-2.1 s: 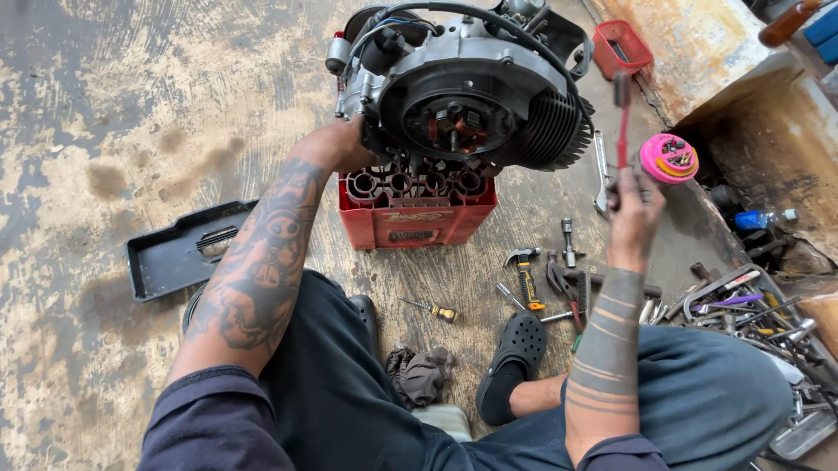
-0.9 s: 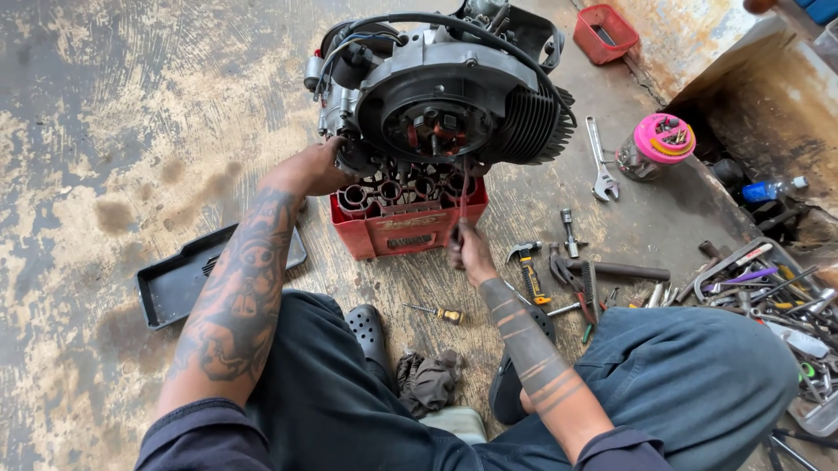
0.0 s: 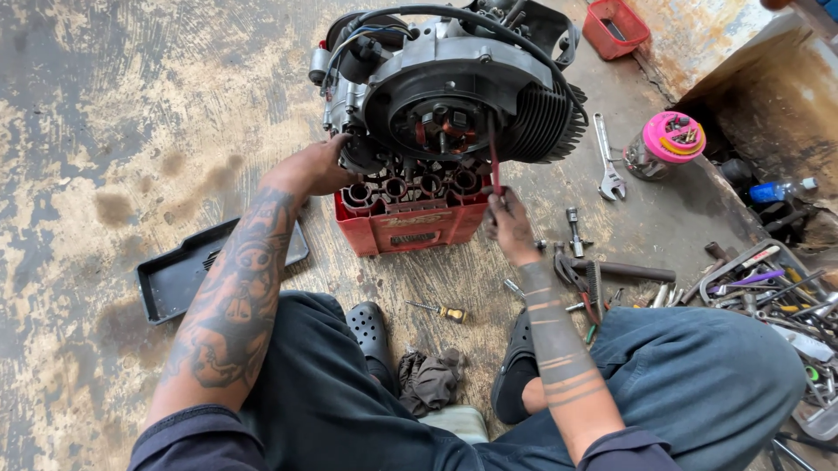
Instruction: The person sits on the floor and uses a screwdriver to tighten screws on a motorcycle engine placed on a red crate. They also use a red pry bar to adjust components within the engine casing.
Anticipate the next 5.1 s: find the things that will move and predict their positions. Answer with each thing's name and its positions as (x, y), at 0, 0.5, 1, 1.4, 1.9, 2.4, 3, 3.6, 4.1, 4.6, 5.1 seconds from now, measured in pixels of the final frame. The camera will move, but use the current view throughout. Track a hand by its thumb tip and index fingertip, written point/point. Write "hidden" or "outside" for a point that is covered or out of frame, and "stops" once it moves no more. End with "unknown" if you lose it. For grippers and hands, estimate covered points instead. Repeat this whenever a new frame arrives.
red-handled wire brush: (495, 167) (495, 182) (482, 155) (479, 195) (456, 192) (436, 185) (416, 189) (493, 193) (554, 164) (648, 125) (723, 1)
left hand: (368, 177)/(348, 140) (366, 178)/(351, 143) (367, 179)/(347, 142) (366, 182)/(346, 143) (362, 184)/(344, 142) (356, 185)/(346, 140) (359, 187)/(352, 144) (388, 183)/(377, 142) (440, 177)/(411, 140) (467, 174)/(418, 128) (437, 128)/(420, 121)
right hand: (492, 193)/(482, 194) (497, 200)/(487, 216) (490, 184)/(480, 207) (482, 210)/(471, 229) (461, 211)/(461, 232) (443, 206)/(442, 230) (425, 213)/(424, 218) (513, 206)/(502, 225) (571, 200)/(548, 205) (630, 173)/(607, 194) (710, 56)/(689, 29)

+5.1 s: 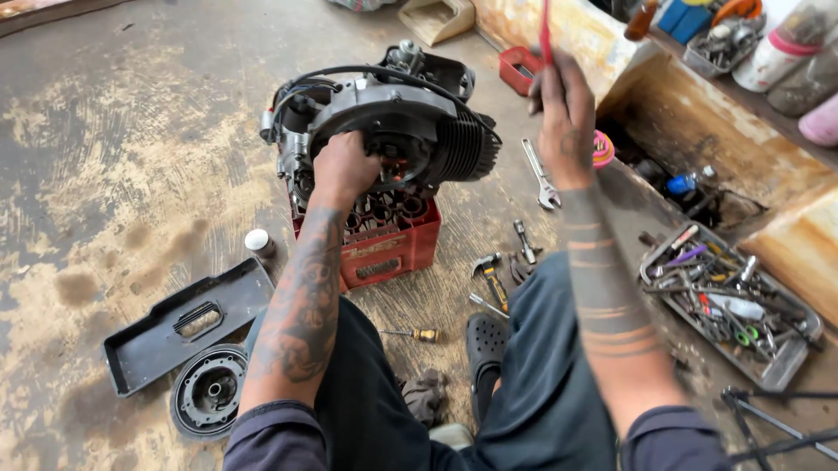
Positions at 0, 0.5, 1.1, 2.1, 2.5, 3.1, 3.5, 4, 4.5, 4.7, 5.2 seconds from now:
red-handled wire brush: (545, 31) (449, 104) (454, 118) (451, 109) (453, 107) (448, 110) (449, 106) (454, 100) (456, 103) (442, 107) (458, 101)
left hand: (377, 155)/(363, 153) (392, 107)/(389, 73) (400, 97)/(398, 87) (396, 103)/(390, 80) stops
right hand: (547, 67)/(531, 52) (465, 111)/(467, 121) (477, 115)/(477, 122) (469, 106)/(472, 126) (473, 108)/(474, 127) (466, 109)/(471, 127) (469, 106)/(473, 127) (472, 100)/(478, 123) (473, 101)/(481, 121) (461, 104)/(474, 122) (477, 98)/(487, 119)

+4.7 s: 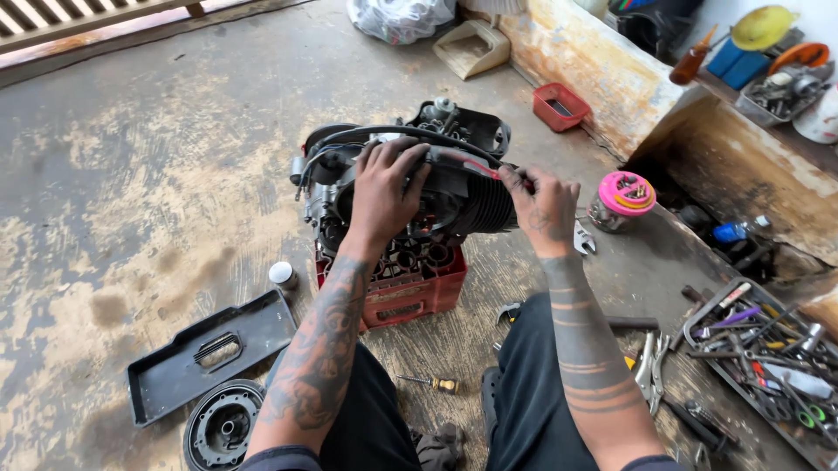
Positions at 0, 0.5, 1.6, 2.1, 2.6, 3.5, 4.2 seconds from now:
red-handled wire brush: (479, 169) (496, 161) (499, 165) (488, 170) (506, 165) (493, 184) (519, 174)
left hand: (429, 167)/(429, 147) (430, 166)/(428, 147) (429, 165)/(434, 162) (429, 166)/(430, 170) (431, 165)/(431, 159) (426, 166)/(427, 159) (426, 164)/(425, 156)
right hand: (500, 168)/(512, 185) (516, 161)/(525, 179) (520, 167)/(521, 185) (509, 168)/(511, 189) (526, 169)/(529, 189) (507, 177)/(517, 191) (534, 172)/(536, 190)

